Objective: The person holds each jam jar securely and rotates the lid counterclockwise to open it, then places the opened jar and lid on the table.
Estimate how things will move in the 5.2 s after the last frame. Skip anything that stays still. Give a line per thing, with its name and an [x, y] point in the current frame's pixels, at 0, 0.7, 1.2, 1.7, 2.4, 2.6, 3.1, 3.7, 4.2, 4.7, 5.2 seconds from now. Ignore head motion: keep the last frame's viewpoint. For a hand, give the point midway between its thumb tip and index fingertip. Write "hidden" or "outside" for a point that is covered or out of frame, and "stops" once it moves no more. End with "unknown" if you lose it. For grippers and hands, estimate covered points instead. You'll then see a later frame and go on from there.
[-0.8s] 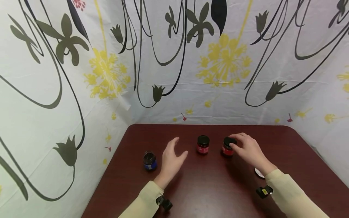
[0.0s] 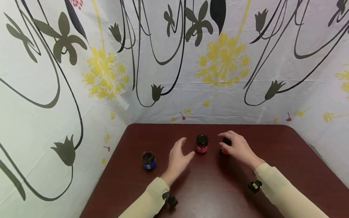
jam jar with pink label: [202, 145] [202, 145] [202, 145] [202, 145] [202, 146] [202, 146] [201, 146] [200, 145] [197, 142] [195, 142] [192, 144]
left hand: [193, 145] [197, 145] [198, 144] [200, 144] [202, 145] [202, 144] [202, 144] [202, 143] [201, 141] [200, 141] [197, 143]
right hand: [222, 139] [216, 140] [213, 140] [210, 140] [207, 141] [207, 141] [207, 141] [208, 140] [207, 138] [205, 138] [203, 140]

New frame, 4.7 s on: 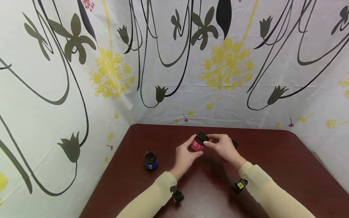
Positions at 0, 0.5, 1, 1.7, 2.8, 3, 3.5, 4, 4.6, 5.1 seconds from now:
jam jar with pink label: [198, 144] [196, 145] [195, 147] [195, 151] [199, 154] [200, 154] [199, 154] [199, 154] stops
black lid with white inside: [202, 137] [199, 138] [198, 141] [199, 144] [204, 147] [204, 148] [204, 147] [203, 148] [202, 148] [201, 149]
left hand: [203, 143] [200, 144] [199, 147] [199, 149] [204, 152] [204, 153] [204, 153] stops
right hand: [208, 140] [205, 141] [205, 143] [202, 141] [205, 145] [205, 144] [205, 144] [204, 144] [203, 145] [202, 146]

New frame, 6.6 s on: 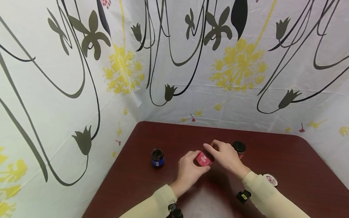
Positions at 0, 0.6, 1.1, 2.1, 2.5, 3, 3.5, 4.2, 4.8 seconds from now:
right hand: [211, 149] [210, 150] [209, 150] [209, 152] [210, 153] [209, 153] [209, 152] [210, 154] [209, 155]

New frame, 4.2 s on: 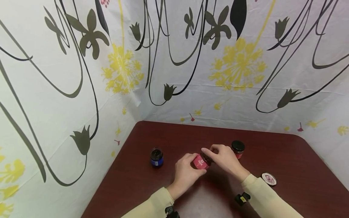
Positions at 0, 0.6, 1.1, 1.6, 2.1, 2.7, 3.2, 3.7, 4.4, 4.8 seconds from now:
jam jar with pink label: [201, 162] [200, 163] [199, 164] [198, 164] [197, 164] [196, 165] [196, 165] [193, 164] [185, 159] [183, 158]
black lid with white inside: [206, 158] [206, 160] [205, 160] [204, 160] [203, 160] [203, 161] [207, 160] [213, 163] [221, 168] [226, 169]
left hand: [207, 162] [206, 163] [206, 165] [204, 166] [203, 167] [202, 167] [201, 168] [196, 166] [190, 161] [188, 160]
right hand: [209, 153] [208, 155] [207, 156] [205, 158] [204, 158] [204, 160] [207, 161] [213, 164] [224, 169] [232, 172]

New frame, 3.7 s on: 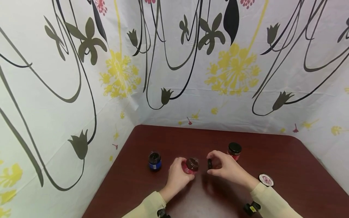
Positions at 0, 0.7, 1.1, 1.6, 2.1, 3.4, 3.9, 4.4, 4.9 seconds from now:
jam jar with pink label: [190, 166] [183, 162] [180, 160] [179, 160] [176, 159] [173, 160] stops
black lid with white inside: [210, 164] [218, 169] [224, 171] [229, 174] [233, 175] [239, 178] stops
left hand: [194, 168] [187, 164] [185, 162] [184, 162] [181, 161] [178, 160] [178, 160] [178, 157] [179, 150]
right hand: [210, 165] [222, 170] [229, 173] [236, 176] [240, 179] [242, 178] [241, 179] [242, 178] [242, 173]

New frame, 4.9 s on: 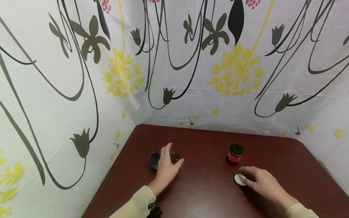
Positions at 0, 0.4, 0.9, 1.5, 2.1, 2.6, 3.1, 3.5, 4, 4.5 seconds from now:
left hand: [181, 150] [185, 148] [200, 148] [213, 149] [224, 150] [232, 154] [234, 155] [236, 155] stops
right hand: [243, 175] [245, 169] [248, 159] [243, 151] [242, 151] [243, 150] [242, 150] [241, 151] stops

